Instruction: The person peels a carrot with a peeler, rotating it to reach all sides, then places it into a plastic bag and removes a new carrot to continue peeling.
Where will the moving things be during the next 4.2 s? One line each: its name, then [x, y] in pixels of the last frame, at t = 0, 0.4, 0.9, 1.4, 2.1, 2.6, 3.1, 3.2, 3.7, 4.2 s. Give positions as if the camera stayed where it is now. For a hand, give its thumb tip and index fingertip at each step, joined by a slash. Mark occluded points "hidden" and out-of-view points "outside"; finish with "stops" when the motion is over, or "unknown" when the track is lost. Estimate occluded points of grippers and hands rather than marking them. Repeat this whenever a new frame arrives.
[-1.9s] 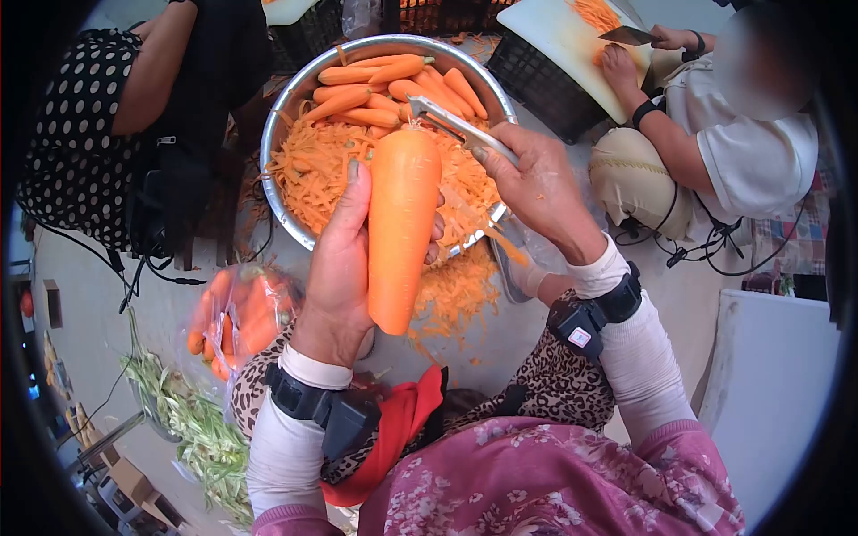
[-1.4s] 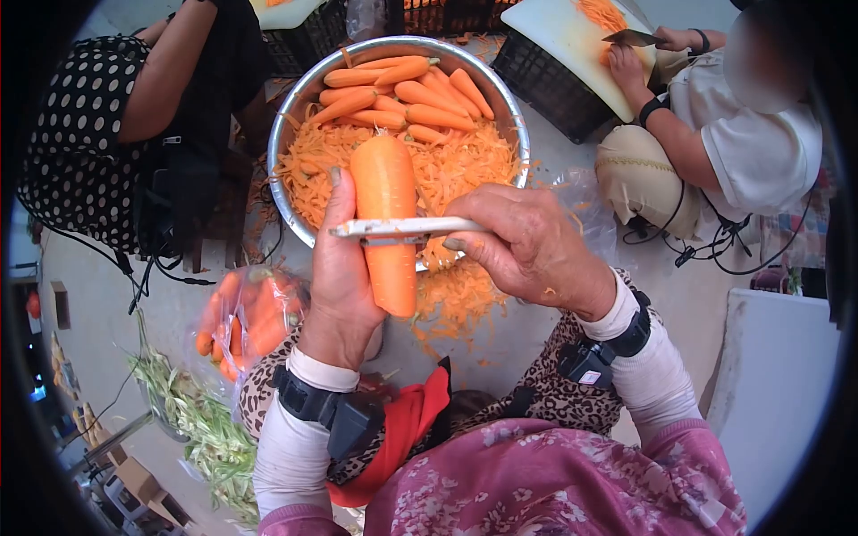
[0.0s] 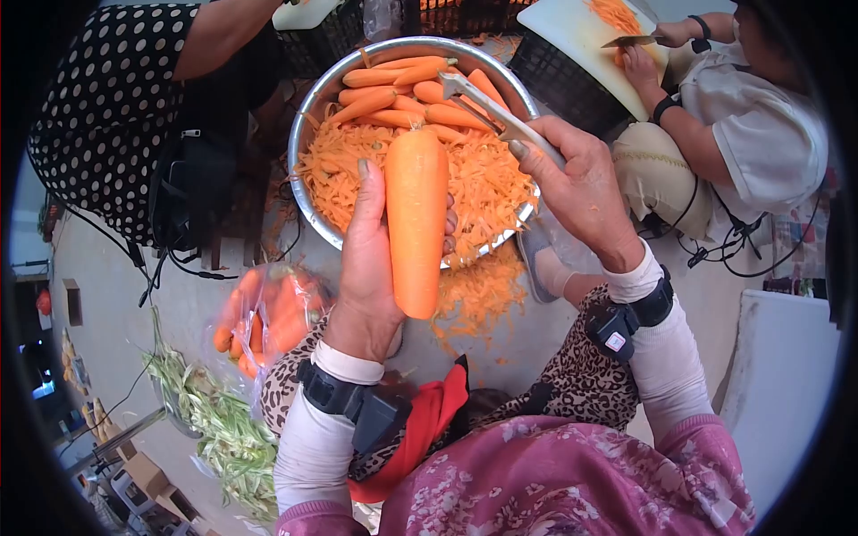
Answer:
large orange carrot: [417, 221] [420, 221] [419, 212] [420, 222] [428, 225] [417, 231] [448, 237] [434, 230] [449, 248] [464, 226]
white-handled vegetable peeler: [509, 119] [515, 126] [448, 222] [495, 145] [512, 129] [460, 214] [512, 146] [514, 137] [508, 153] [527, 133]
left hand: [358, 167]/[432, 172] [370, 162]/[435, 171] [367, 167]/[438, 176] [359, 162]/[438, 171] [380, 165]/[452, 172] [364, 163]/[440, 170] [397, 168]/[485, 191] [380, 164]/[470, 181] [414, 170]/[472, 172] [505, 236]/[468, 168]
right hand: [517, 150]/[520, 145] [519, 159]/[521, 157] [489, 236]/[483, 218] [524, 165]/[526, 163] [531, 159]/[532, 149] [498, 245]/[492, 223] [529, 173]/[530, 166] [532, 166]/[531, 156] [527, 180]/[525, 173] [546, 165]/[543, 152]

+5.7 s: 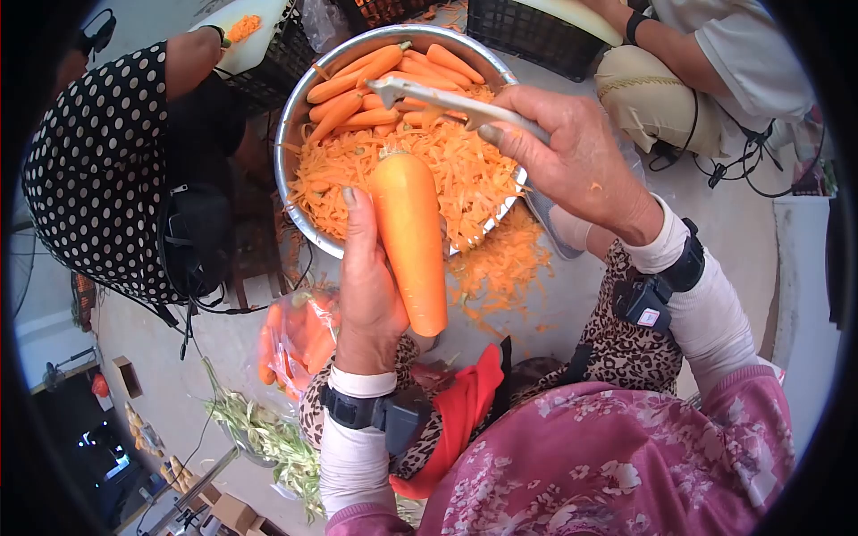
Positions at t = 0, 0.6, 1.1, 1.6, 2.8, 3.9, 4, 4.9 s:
large orange carrot: [412, 241] [388, 238] [379, 245] [375, 242] [366, 249] [460, 240] [455, 235] [405, 215]
white-handled vegetable peeler: [463, 106] [422, 252] [436, 141] [412, 278] [420, 204] [452, 106] [445, 99] [452, 94]
left hand: [350, 192]/[412, 182] [327, 196]/[386, 183] [311, 195]/[383, 170] [307, 197]/[373, 187] [303, 204]/[369, 177] [483, 263]/[474, 202] [478, 257]/[468, 201] [425, 228]/[415, 182]
right hand: [495, 132]/[496, 117] [466, 252]/[466, 231] [473, 160]/[475, 145] [461, 276]/[445, 254] [432, 221]/[435, 231] [452, 130]/[461, 158] [459, 111]/[466, 146] [476, 118]/[479, 105]

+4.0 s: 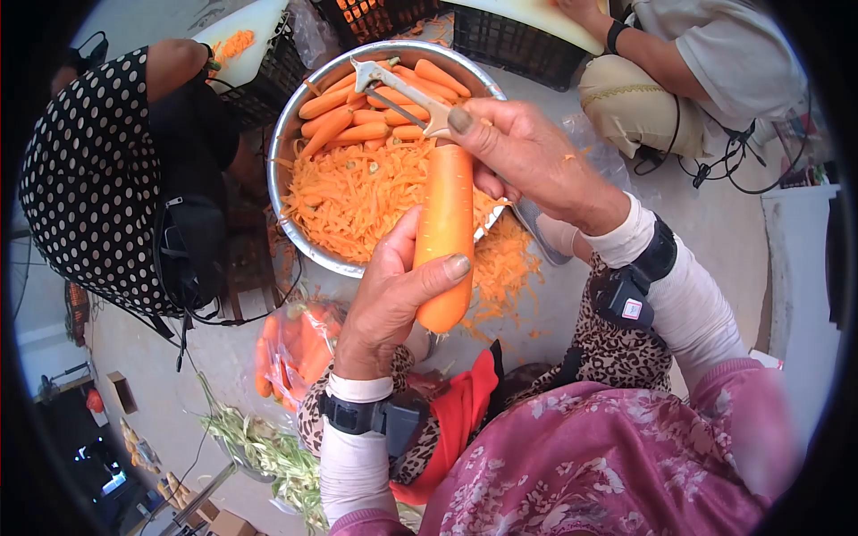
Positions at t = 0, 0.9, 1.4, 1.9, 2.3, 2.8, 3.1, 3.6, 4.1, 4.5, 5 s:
large orange carrot: [446, 239] [398, 222] [410, 226] [397, 227] [403, 218] [414, 221] [392, 228] [408, 225] [422, 223] [392, 223] [418, 228]
white-handled vegetable peeler: [434, 113] [440, 108] [455, 119] [423, 197] [448, 107] [472, 97] [424, 186] [451, 115] [467, 99] [422, 210] [467, 114]
left hand: [468, 258]/[457, 208] [418, 232]/[407, 191] [430, 250]/[419, 189] [410, 232]/[386, 176] [435, 235]/[388, 166] [447, 245]/[399, 166] [353, 213]/[391, 187] [436, 243]/[396, 173] [450, 237]/[408, 168] [340, 207]/[388, 188] [377, 200]/[401, 182]
right hand: [448, 124]/[454, 156] [463, 130]/[465, 118] [469, 136]/[472, 124] [454, 212]/[457, 203] [473, 128]/[489, 129] [488, 113]/[494, 102] [461, 206]/[461, 191] [477, 140]/[474, 129] [489, 119]/[486, 104] [454, 227]/[452, 215] [482, 128]/[481, 111]

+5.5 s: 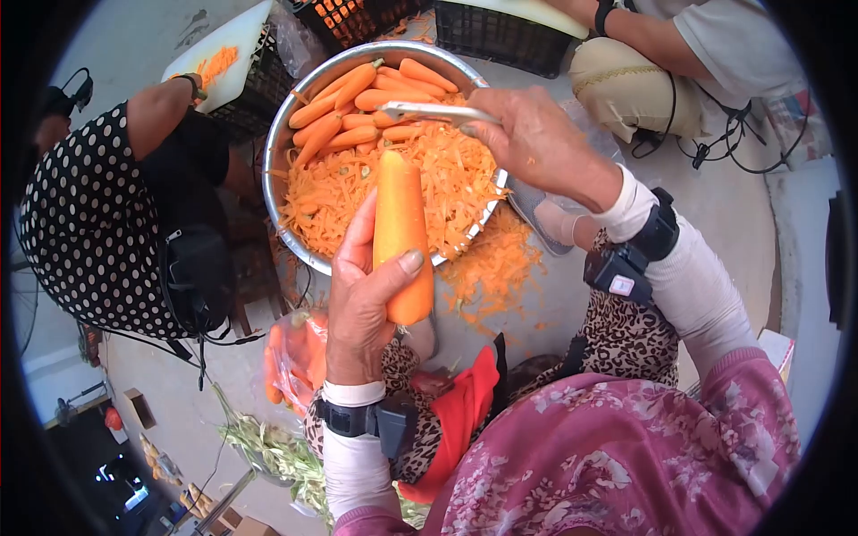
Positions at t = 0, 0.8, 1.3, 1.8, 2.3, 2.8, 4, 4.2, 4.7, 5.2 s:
large orange carrot: [402, 237] [387, 231] [389, 231] [405, 240] [403, 244] [385, 232] [372, 232] [369, 239] [398, 246] [399, 249]
white-handled vegetable peeler: [446, 111] [435, 103] [440, 97] [408, 140] [397, 141] [394, 209] [407, 134] [394, 208] [409, 154] [430, 131]
left hand: [413, 246]/[383, 188] [403, 254]/[372, 181] [392, 249]/[376, 185] [351, 220]/[397, 207] [363, 212]/[397, 201] [399, 233]/[389, 204] [329, 224]/[370, 199] [324, 229]/[371, 208] [350, 222]/[400, 210] [350, 226]/[404, 215]
right hand: [472, 128]/[489, 123] [456, 131]/[456, 115] [452, 124]/[456, 117] [392, 176]/[399, 178] [384, 181]/[397, 188] [420, 208]/[427, 212] [435, 151]/[450, 144] [428, 220]/[436, 207] [438, 169]/[448, 161] [460, 139]/[467, 134]

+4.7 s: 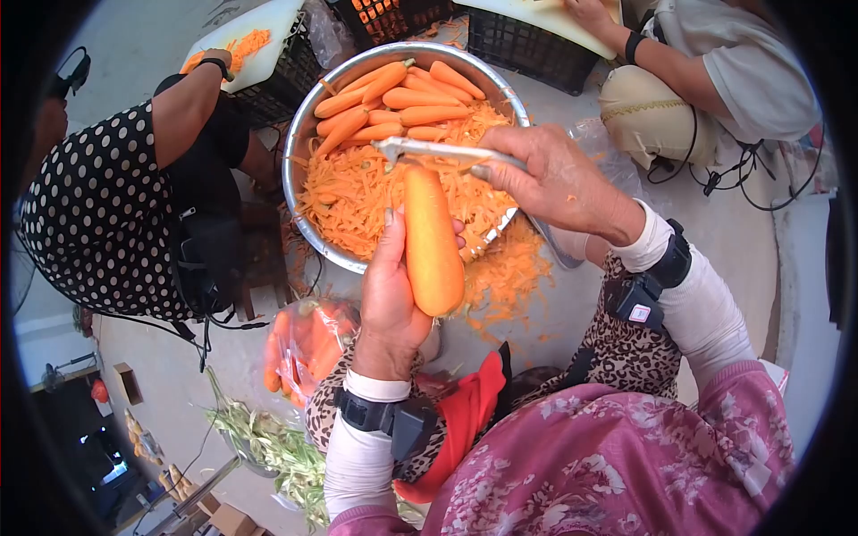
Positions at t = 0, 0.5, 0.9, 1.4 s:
white-handled vegetable peeler: [456, 153] [474, 133] [446, 227] [461, 177]
left hand: [387, 213]/[436, 207] [389, 216]/[444, 212] [365, 218]/[421, 200] [371, 220]/[420, 203]
right hand: [484, 170]/[492, 164] [502, 145]/[507, 140] [481, 240]/[485, 231] [491, 198]/[496, 188]

